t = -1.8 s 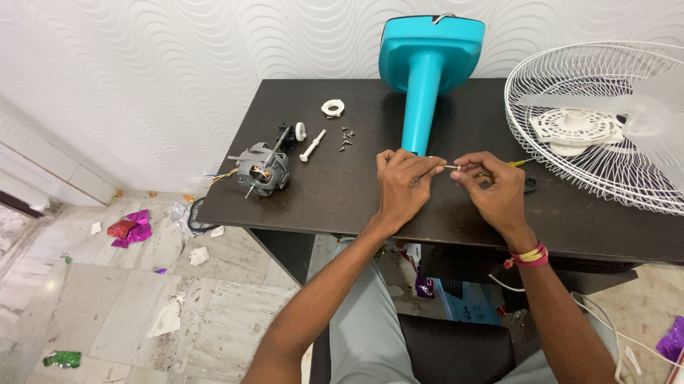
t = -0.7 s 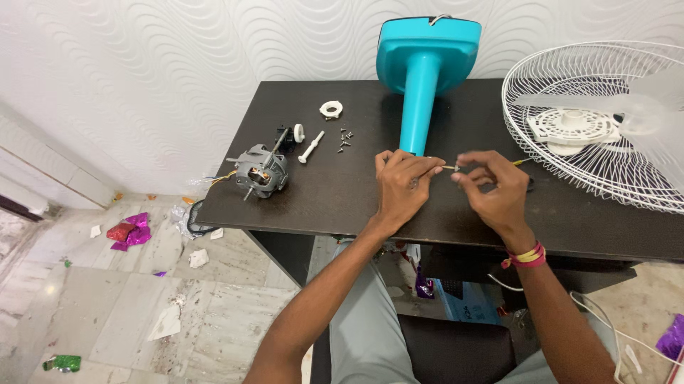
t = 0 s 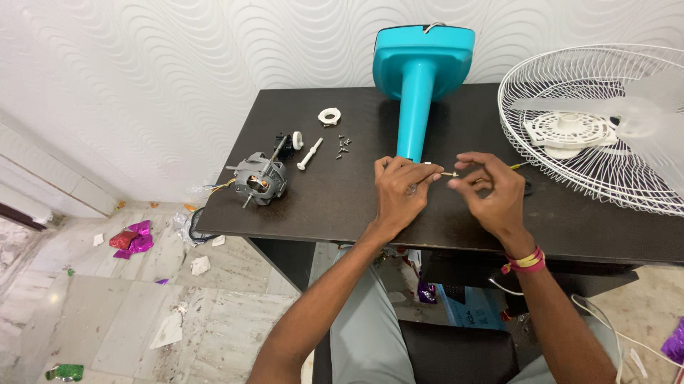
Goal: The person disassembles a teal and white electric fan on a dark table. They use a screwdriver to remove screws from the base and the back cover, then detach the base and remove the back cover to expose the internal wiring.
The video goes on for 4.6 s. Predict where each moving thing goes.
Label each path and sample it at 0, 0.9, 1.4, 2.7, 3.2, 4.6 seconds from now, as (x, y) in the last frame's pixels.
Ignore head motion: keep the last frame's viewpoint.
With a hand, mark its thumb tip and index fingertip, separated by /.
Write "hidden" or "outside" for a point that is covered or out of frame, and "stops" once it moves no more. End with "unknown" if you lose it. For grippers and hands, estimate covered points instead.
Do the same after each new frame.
metal bolt with nut: (448, 174) (447, 174) (444, 168) (331, 157) stops
left hand: (438, 174)/(440, 170) (437, 174)/(439, 170) (433, 170)/(433, 166) (391, 156)/(387, 154) (407, 151)/(400, 161) (415, 170)/(410, 167)
right hand: (455, 181)/(463, 162) (456, 168)/(450, 177) (472, 164)/(455, 172) (453, 172)/(451, 173) (428, 161)/(426, 177) (442, 163)/(430, 171)

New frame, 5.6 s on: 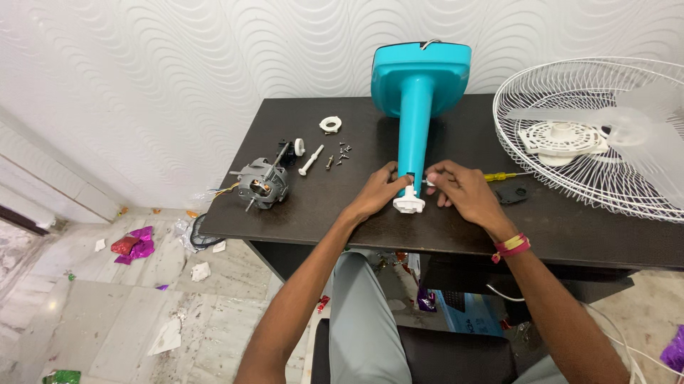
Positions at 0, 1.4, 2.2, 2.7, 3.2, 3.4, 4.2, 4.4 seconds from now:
small white knob with screw shaft: (431, 180) (432, 183) (432, 184) (447, 179) (429, 198) stops
white plastic neck bracket: (408, 202) (408, 202) (408, 202) (408, 202) (408, 202) (408, 202) (444, 168) (445, 166)
right hand: (430, 176)/(429, 178) (439, 176)/(432, 167) (436, 180)/(433, 177) (442, 185)/(444, 174) (427, 186)/(431, 173) (412, 219)/(416, 184) (441, 178)/(457, 160) (444, 177)/(461, 159)

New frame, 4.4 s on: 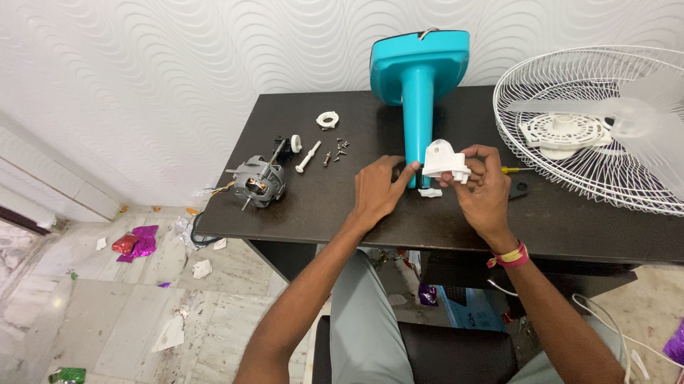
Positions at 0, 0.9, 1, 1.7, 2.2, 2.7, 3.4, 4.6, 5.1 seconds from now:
teal fan base with black underside: (419, 82) (426, 85) (426, 85) (426, 85) (426, 85) (426, 85) (426, 85) (426, 85) (433, 92)
small white knob with screw shaft: (431, 193) (431, 193) (431, 193) (432, 193) (433, 194) (410, 208) hidden (334, 171) (334, 171)
white plastic neck bracket: (445, 161) (367, 175) (346, 178) (318, 184) (302, 176) stops
left hand: (417, 165)/(403, 165) (376, 185)/(356, 155) (350, 185)/(330, 155) (301, 192)/(306, 168) (334, 195)/(336, 180) (404, 214)/(402, 205) (338, 175)/(338, 172) (401, 169)/(386, 156) (416, 157)/(421, 164)
right hand: (445, 172)/(462, 153) (432, 189)/(440, 163) (432, 190)/(439, 166) (425, 203)/(439, 182) (434, 203)/(441, 195) (422, 212)/(417, 197) (423, 208)/(420, 199) (439, 188)/(449, 179) (437, 182)/(466, 145)

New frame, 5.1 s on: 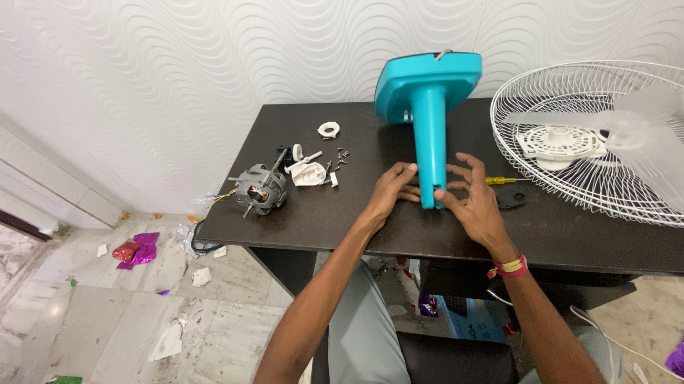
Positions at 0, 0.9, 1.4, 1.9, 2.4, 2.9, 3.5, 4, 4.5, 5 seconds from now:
teal fan base with black underside: (429, 102) (421, 110) (433, 119) (412, 89) (424, 132) (427, 115) (442, 112) stops
yellow-handled screwdriver: (498, 180) (498, 180) (498, 180) (498, 180) (474, 189) (447, 175) (413, 189) (422, 192) (400, 202) (407, 200)
left hand: (413, 165)/(419, 172) (364, 146)/(370, 142) (327, 108)/(379, 117) (357, 133)/(358, 103) (395, 154)/(384, 121) (394, 129)/(386, 121) (414, 155)/(404, 141) (423, 170)/(416, 150) (421, 177)/(414, 145) (420, 178)/(412, 140)
right hand: (434, 191)/(462, 154) (497, 182)/(452, 159) (518, 197)/(460, 177) (478, 177)/(489, 173) (455, 195)/(476, 188) (491, 163)/(498, 160) (462, 178)/(472, 171) (464, 174)/(470, 171) (454, 181)/(462, 180) (452, 183)/(463, 183)

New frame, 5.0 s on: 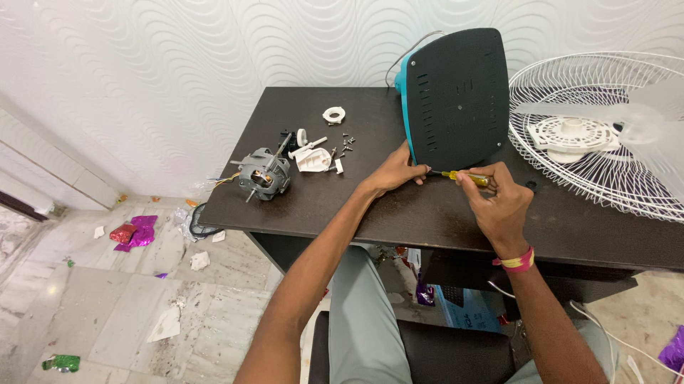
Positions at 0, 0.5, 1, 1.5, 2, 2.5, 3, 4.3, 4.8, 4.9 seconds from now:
left hand: (428, 168)/(420, 130) (427, 169)/(420, 128) (425, 146)/(418, 134) (423, 146)/(416, 134) (425, 146)/(418, 132) (426, 146)/(418, 132) (426, 146)/(418, 133) (426, 148)/(419, 134) (431, 158)/(423, 134) (432, 165)/(422, 132)
right hand: (462, 174)/(473, 175) (458, 176)/(469, 174) (455, 178)/(467, 175) (461, 186)/(463, 181) (452, 185)/(462, 182) (450, 191)/(469, 172) (465, 186)/(465, 181) (454, 176)/(463, 176) (445, 176)/(459, 167) (451, 175)/(461, 168)

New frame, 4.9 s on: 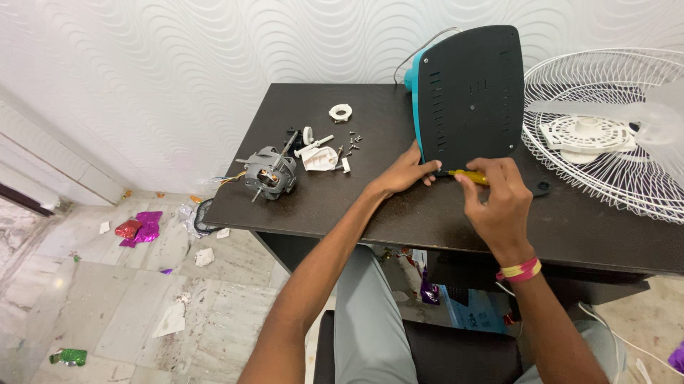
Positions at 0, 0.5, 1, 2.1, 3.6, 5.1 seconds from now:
yellow-handled screwdriver: (464, 175) (469, 171) (467, 180) (441, 185) stops
small silver screw: (438, 169) (438, 169) (438, 169) (438, 169) (435, 175) (448, 158)
left hand: (439, 164)/(429, 130) (437, 171)/(428, 131) (434, 172)/(427, 131) (433, 163)/(420, 131) (431, 140)/(431, 139) (421, 130)/(405, 119)
right hand: (460, 175)/(470, 168) (464, 170)/(483, 157) (464, 184)/(479, 170) (475, 177)/(480, 177) (446, 178)/(438, 169) (449, 162)/(454, 156)

